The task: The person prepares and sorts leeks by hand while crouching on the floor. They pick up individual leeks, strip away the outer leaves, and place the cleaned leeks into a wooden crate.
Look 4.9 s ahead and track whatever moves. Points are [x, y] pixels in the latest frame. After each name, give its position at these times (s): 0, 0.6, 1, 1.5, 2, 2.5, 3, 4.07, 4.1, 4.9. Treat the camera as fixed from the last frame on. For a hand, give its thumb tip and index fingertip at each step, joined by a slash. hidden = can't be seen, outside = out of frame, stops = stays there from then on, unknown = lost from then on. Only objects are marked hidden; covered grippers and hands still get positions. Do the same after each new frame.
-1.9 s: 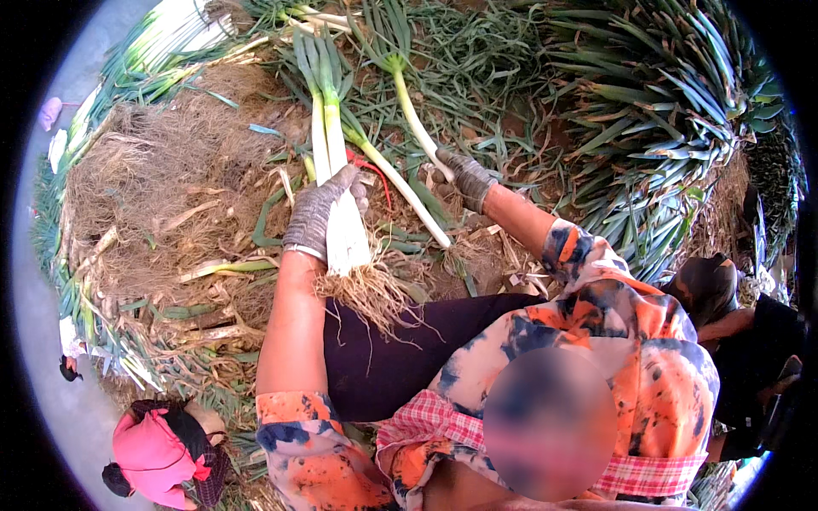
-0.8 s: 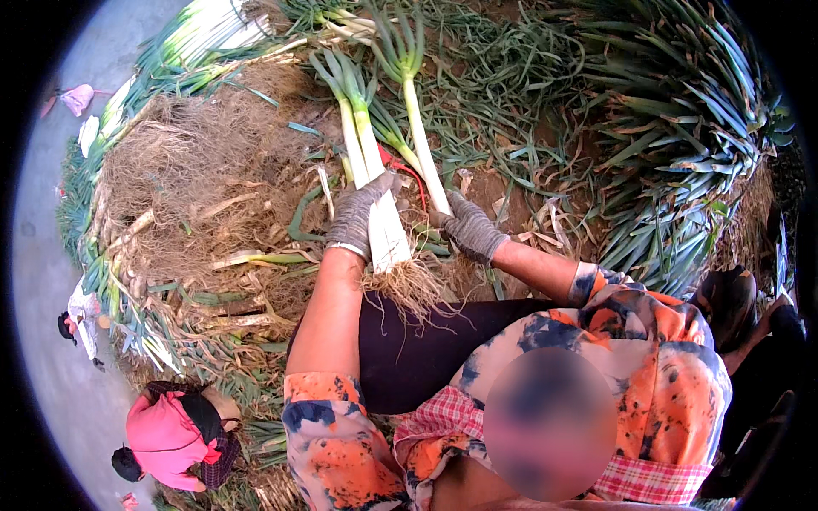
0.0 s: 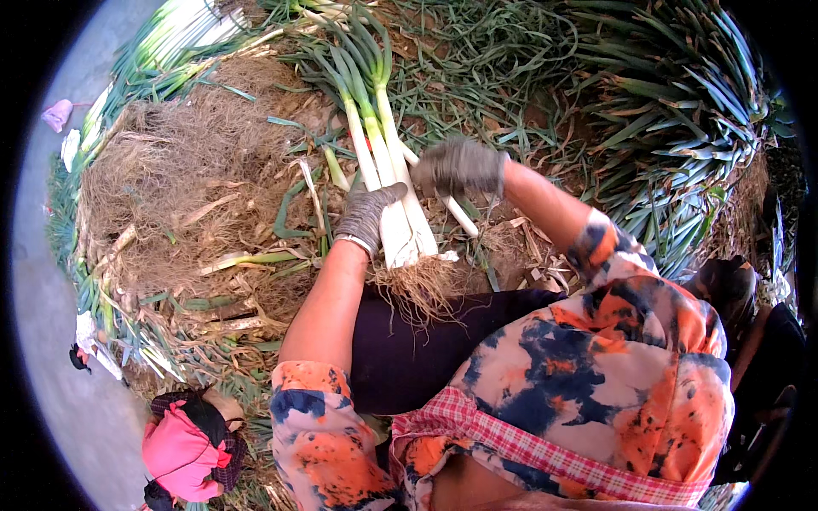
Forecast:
bunch of peeled leeks: [378, 172] [386, 166] [375, 174] [375, 171] [369, 173] [369, 158] [261, 197] [156, 420] [154, 428] outside
peeled white leek: [396, 153] [410, 154] [397, 167] [398, 162] [394, 167] [395, 149] [288, 184] [175, 431] [173, 438] outside
left hand: [401, 186]/[397, 179] [417, 188]/[405, 176] [400, 194]/[391, 185] [397, 189]/[400, 181] [381, 184]/[389, 181] [393, 184]/[402, 173] [284, 281]/[262, 247] [158, 489]/[132, 466] [156, 501]/[129, 477] outside
right hand: [417, 181]/[420, 177] [381, 107]/[391, 113] [363, 129]/[386, 118] [380, 120]/[373, 126] [358, 129]/[369, 133] [367, 109]/[353, 120] [255, 156]/[242, 136] [157, 426]/[149, 424] [157, 441]/[148, 436] outside

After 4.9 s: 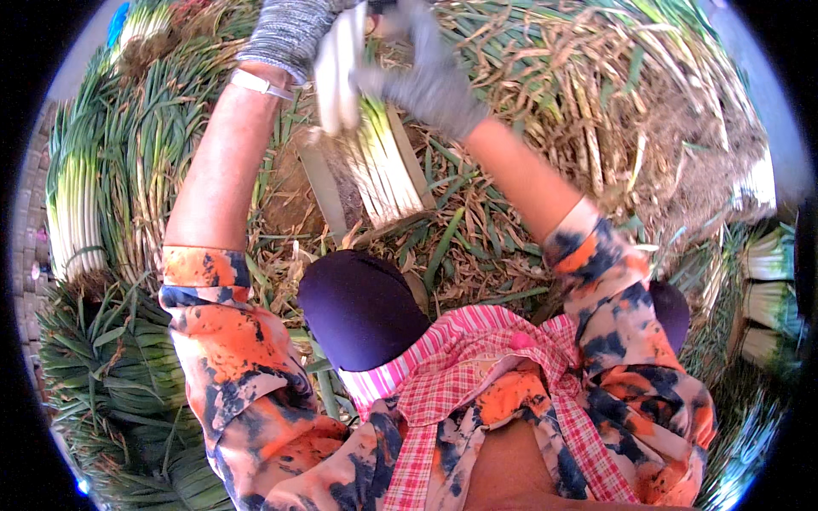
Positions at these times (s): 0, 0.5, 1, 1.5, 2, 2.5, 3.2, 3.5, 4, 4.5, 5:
bunch of peeled leeks: [335, 64] [298, 77] [294, 116] [317, 140] [332, 152] [341, 164] [339, 153] stops
peeled white leek: [350, 64] [334, 84] [324, 128] [345, 149] [370, 112] [375, 124] [370, 101] [345, 125] [347, 158] [338, 152] [333, 161]
left hand: outside [362, 115]/[363, 109] [343, 150]/[351, 146] [351, 162]/[357, 162] [357, 170]/[356, 170] [353, 173]/[333, 170] [359, 183]/[338, 170] [349, 177]/[339, 169] [348, 142]/[346, 146] [327, 131]/[327, 136] [329, 147]/[324, 155]
right hand: [360, 51]/outside [372, 182]/[388, 131] [353, 203]/[370, 166] [365, 186]/[374, 182] [395, 149]/[401, 146] [411, 149]/[416, 141] [416, 133]/[414, 134] [384, 166]/[380, 170] [379, 204]/[382, 204] [363, 202]/[368, 189] [354, 209]/[359, 206]

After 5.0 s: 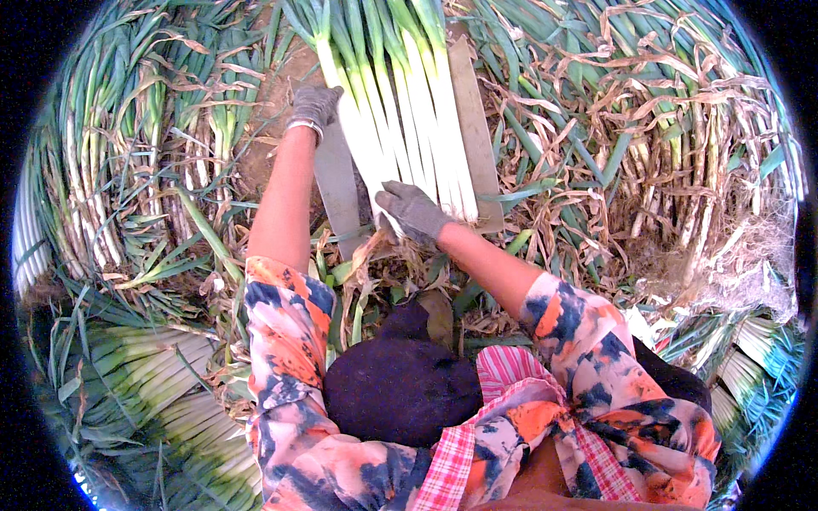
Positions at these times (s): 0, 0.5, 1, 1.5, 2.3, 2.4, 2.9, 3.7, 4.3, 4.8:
peeled white leek: [350, 121] [343, 136] [344, 134] [340, 107] stops
left hand: [343, 89]/[333, 98] [343, 112]/[336, 110] [349, 127]/[333, 108] [347, 147]/[344, 134] [380, 169]/[377, 148] [377, 157]/[370, 135] [345, 141]/[334, 119] [414, 199]/[399, 160] [394, 202]/[387, 160] [448, 200]/[441, 164]
right hand: [372, 196]/[378, 186] [366, 219]/[382, 208] [362, 235]/[362, 221] [421, 171]/[419, 166] [498, 212]/[502, 193] [512, 207]/[516, 186] [423, 147]/[429, 142] [593, 182]/[589, 157] unknown

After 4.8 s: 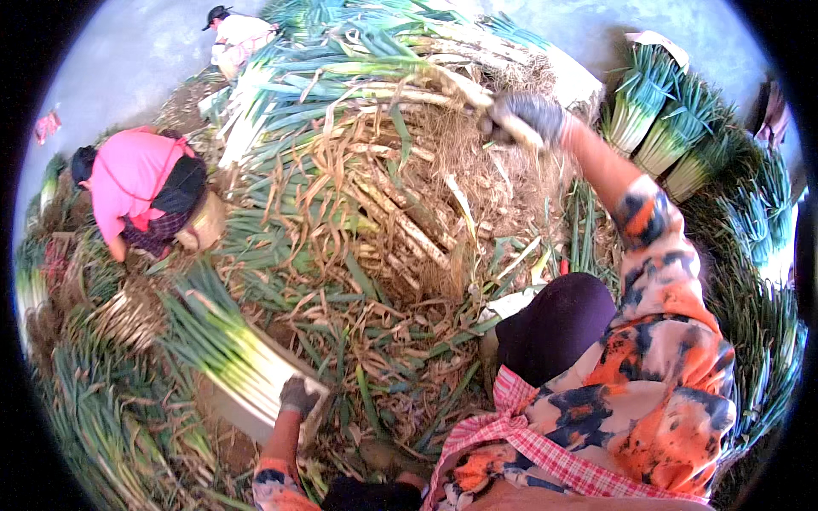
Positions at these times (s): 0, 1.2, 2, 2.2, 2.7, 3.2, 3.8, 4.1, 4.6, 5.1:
leek with long green leaves: [447, 79] [297, 363] [260, 393] [254, 389] [246, 389] [256, 386] [240, 400] [253, 390] [259, 399] [259, 399]
left hand: [319, 393]/[302, 379] [237, 340]/[264, 330] [229, 365]/[235, 364] [228, 370]/[231, 368] [220, 368]/[226, 371] [225, 365]/[231, 369] [196, 394]/[198, 396] [214, 383]/[216, 372] [217, 403]/[211, 379] [206, 394]/[207, 374]
right hand: [491, 110]/[478, 113] [461, 385]/[445, 362] [299, 414]/[285, 392] [289, 401]/[279, 392] [275, 398]/[262, 382] [285, 388]/[278, 373] [344, 351]/[343, 343] [269, 358]/[274, 348] [284, 381]/[285, 363] [322, 368]/[323, 370]

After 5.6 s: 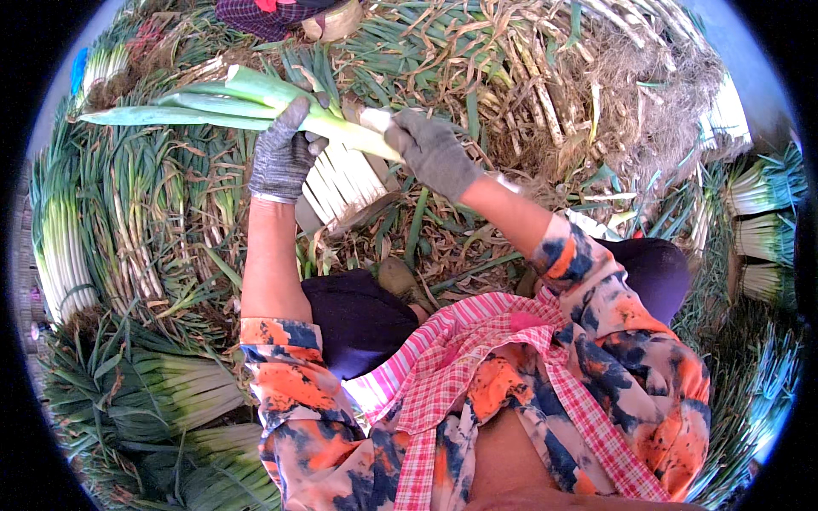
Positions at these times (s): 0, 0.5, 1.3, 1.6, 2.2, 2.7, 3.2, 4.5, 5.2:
leek with long green leaves: [345, 132] [354, 115] [300, 166] [283, 167] [305, 158] [284, 174] [291, 178] [250, 178] [298, 170]
left hand: [299, 102]/[308, 89] [303, 98]/[316, 98] [210, 132]/[229, 126] [192, 140]/[220, 127] [206, 124]/[250, 109] [176, 150]/[211, 125] [176, 151]/[205, 138] [206, 156]/[235, 134] [322, 178]/[311, 182]
right hand: [389, 155]/[388, 125] [410, 134]/[408, 107] [486, 214]/[486, 210] [451, 180]/[448, 174] [351, 127]/[356, 128] [434, 200]/[423, 191] [451, 197]/[436, 185] [398, 229]/[384, 197] [342, 240]/[349, 225]

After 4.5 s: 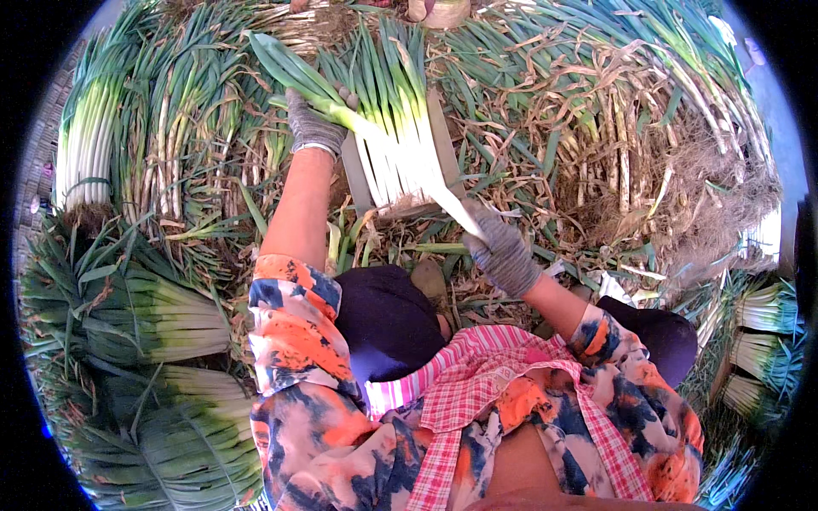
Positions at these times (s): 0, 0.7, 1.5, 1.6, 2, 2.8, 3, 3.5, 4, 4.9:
leek with long green leaves: [373, 135] [370, 140] [405, 130] [406, 126] [401, 121] [401, 121] [401, 121] hidden hidden hidden
leek with fanned leaves and dirty sheath: hidden hidden hidden hidden [666, 57] [622, 91] [628, 122] [590, 100] [529, 91] [526, 87]
left hand: [287, 90]/[325, 80] [383, 155]/[370, 155] [390, 171]/[387, 159] [391, 169]/[386, 158] [397, 166]/[384, 150] [449, 159]/[440, 153] [519, 123]/[513, 129] [587, 68]/[580, 67] [527, 59]/[519, 56] [515, 55]/[509, 49]
right hand: [470, 238]/[467, 202] [393, 225]/[402, 211] [458, 221]/[459, 208] [463, 215]/[464, 202] [712, 106]/[718, 105] [627, 171]/[622, 160] [627, 212]/[616, 185] [587, 266]/[611, 235] [569, 235]/[583, 210] [589, 220]/[563, 204]

